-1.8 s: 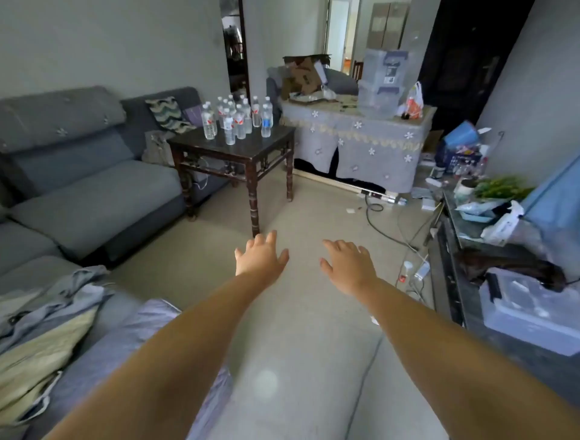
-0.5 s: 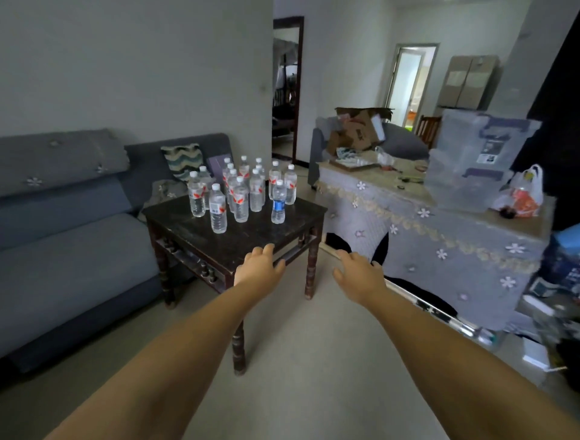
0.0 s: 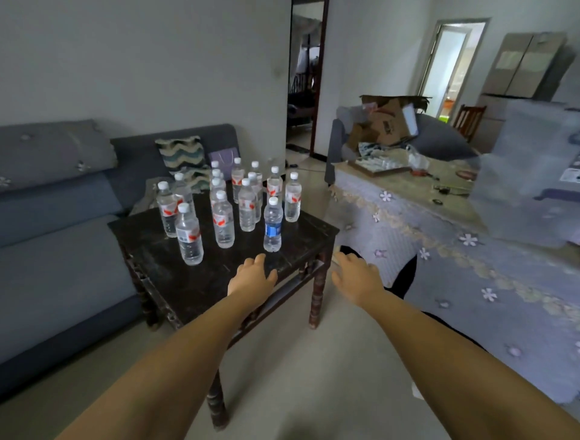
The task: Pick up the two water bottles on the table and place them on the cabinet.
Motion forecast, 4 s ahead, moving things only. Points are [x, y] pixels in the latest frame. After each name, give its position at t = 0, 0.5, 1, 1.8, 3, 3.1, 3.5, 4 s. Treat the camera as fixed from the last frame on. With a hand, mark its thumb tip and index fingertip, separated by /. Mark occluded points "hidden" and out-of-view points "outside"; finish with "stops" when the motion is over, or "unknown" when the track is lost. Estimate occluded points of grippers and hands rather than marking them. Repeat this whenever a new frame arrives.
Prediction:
blue-label water bottle: [273, 227] [273, 227] [271, 229] [279, 210] [515, 341] outside hidden hidden
red-label water bottle: [293, 199] [293, 199] [293, 199] [303, 193] [571, 417] outside hidden hidden
left hand: [275, 269]/[263, 252] [279, 228]/[264, 220] [284, 230]/[265, 227] [288, 207]/[279, 209] [517, 365]/[514, 352] outside/[579, 435] unknown
right hand: [333, 269]/[335, 255] [325, 213]/[327, 207] [292, 209]/[304, 201] [299, 192]/[299, 191] [566, 389]/outside outside unknown

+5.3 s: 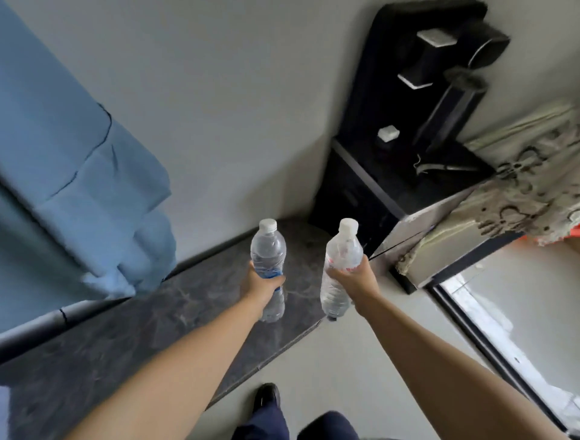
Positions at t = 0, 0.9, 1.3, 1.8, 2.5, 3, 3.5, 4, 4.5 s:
blue-label water bottle: [268, 269] [281, 217] stops
red-label water bottle: [341, 269] [303, 209] [303, 209] [301, 215] stops
left hand: [284, 276]/[267, 264] [292, 222]/[278, 215] [292, 225]/[268, 216] [258, 195]/[243, 191] outside unknown
right hand: [325, 266]/[334, 256] [292, 215]/[303, 208] [295, 220]/[310, 206] [305, 174]/[303, 160] [73, 410]/[48, 406] unknown

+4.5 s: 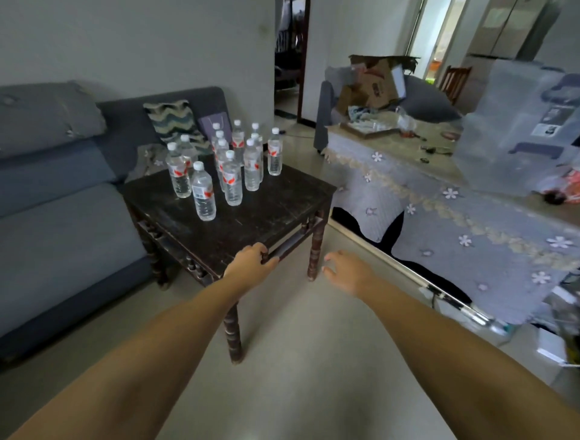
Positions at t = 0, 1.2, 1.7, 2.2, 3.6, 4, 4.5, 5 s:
red-label water bottle: [204, 193] [203, 188] [203, 189] [242, 172] outside hidden hidden hidden
red-label water bottle: [232, 180] [232, 177] [229, 176] [274, 164] outside hidden hidden hidden
left hand: [276, 257]/[264, 251] [220, 197]/[193, 195] [214, 191]/[198, 194] [251, 173]/[237, 173] outside unknown
right hand: [323, 266]/[325, 261] [230, 190]/[239, 178] [224, 183]/[230, 178] [267, 172]/[275, 166] outside unknown

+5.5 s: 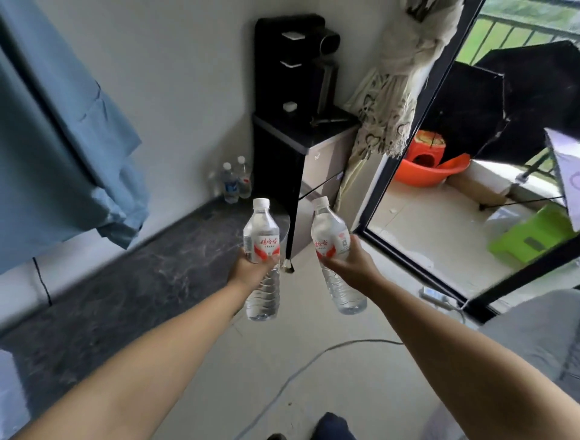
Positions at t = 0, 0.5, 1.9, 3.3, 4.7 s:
red-label water bottle: [262, 259] [248, 188] [206, 190] [224, 175] hidden
red-label water bottle: [337, 256] [292, 181] [218, 187] [235, 165] hidden
left hand: [279, 254]/[264, 251] [258, 196]/[245, 196] [217, 198]/[212, 195] [147, 319]/[125, 343] unknown
right hand: [319, 257]/[336, 243] [280, 189]/[289, 180] [218, 197]/[226, 191] [153, 272]/[151, 276] unknown

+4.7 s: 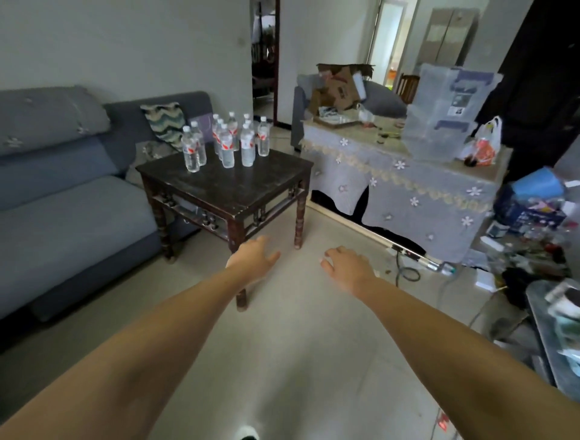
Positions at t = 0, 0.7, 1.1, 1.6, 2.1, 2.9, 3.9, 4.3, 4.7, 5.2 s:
red-label water bottle: [247, 146] [247, 146] [247, 146] [247, 146] [245, 144] [249, 143] [325, 145] [396, 186] [469, 242] [484, 354]
red-label water bottle: [264, 138] [264, 138] [264, 138] [264, 138] [264, 138] [269, 133] [348, 148] [427, 189] [479, 259] [440, 359]
left hand: [279, 250]/[266, 239] [263, 169]/[256, 168] [275, 146]/[267, 146] [258, 142]/[249, 145] [257, 144]/[239, 146] [255, 139]/[245, 139] [334, 140]/[330, 142] [407, 182]/[404, 188] [480, 244]/[484, 246] [487, 360]/[509, 378]
right hand: [324, 259]/[328, 255] [292, 174]/[297, 179] [300, 145]/[303, 150] [278, 139]/[280, 143] [266, 141]/[273, 138] [265, 132]/[267, 134] [342, 143]/[353, 145] [423, 181]/[440, 188] [483, 248]/[500, 266] [461, 354]/[458, 385]

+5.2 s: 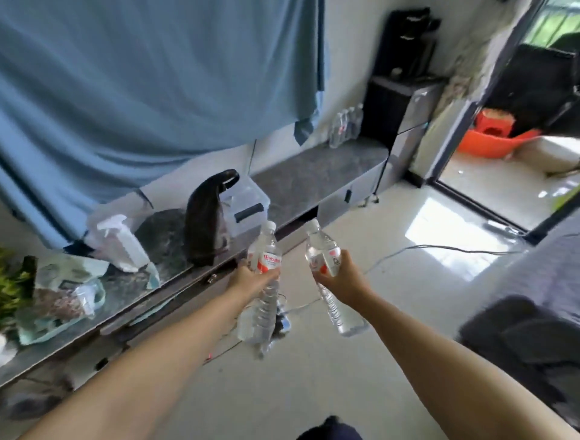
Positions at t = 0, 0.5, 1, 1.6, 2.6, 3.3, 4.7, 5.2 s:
red-label water bottle: [261, 286] [403, 221] [428, 174] [411, 128] [373, 102] [358, 120] [379, 91] [379, 91]
red-label water bottle: [333, 278] [461, 224] [478, 178] [450, 124] [387, 102] [366, 122] [384, 90] hidden
left hand: [280, 271]/[261, 266] [420, 215]/[390, 217] [442, 168]/[418, 174] [419, 126]/[404, 133] [380, 105]/[367, 109] [362, 124]/[354, 124] [355, 86]/[344, 83] [373, 108]/[359, 111]
right hand: [314, 271]/[332, 260] [445, 216]/[457, 216] [465, 172]/[476, 169] [439, 122]/[448, 122] [381, 102]/[385, 105] [361, 124]/[366, 124] [365, 83]/[356, 81] [370, 102]/[359, 104]

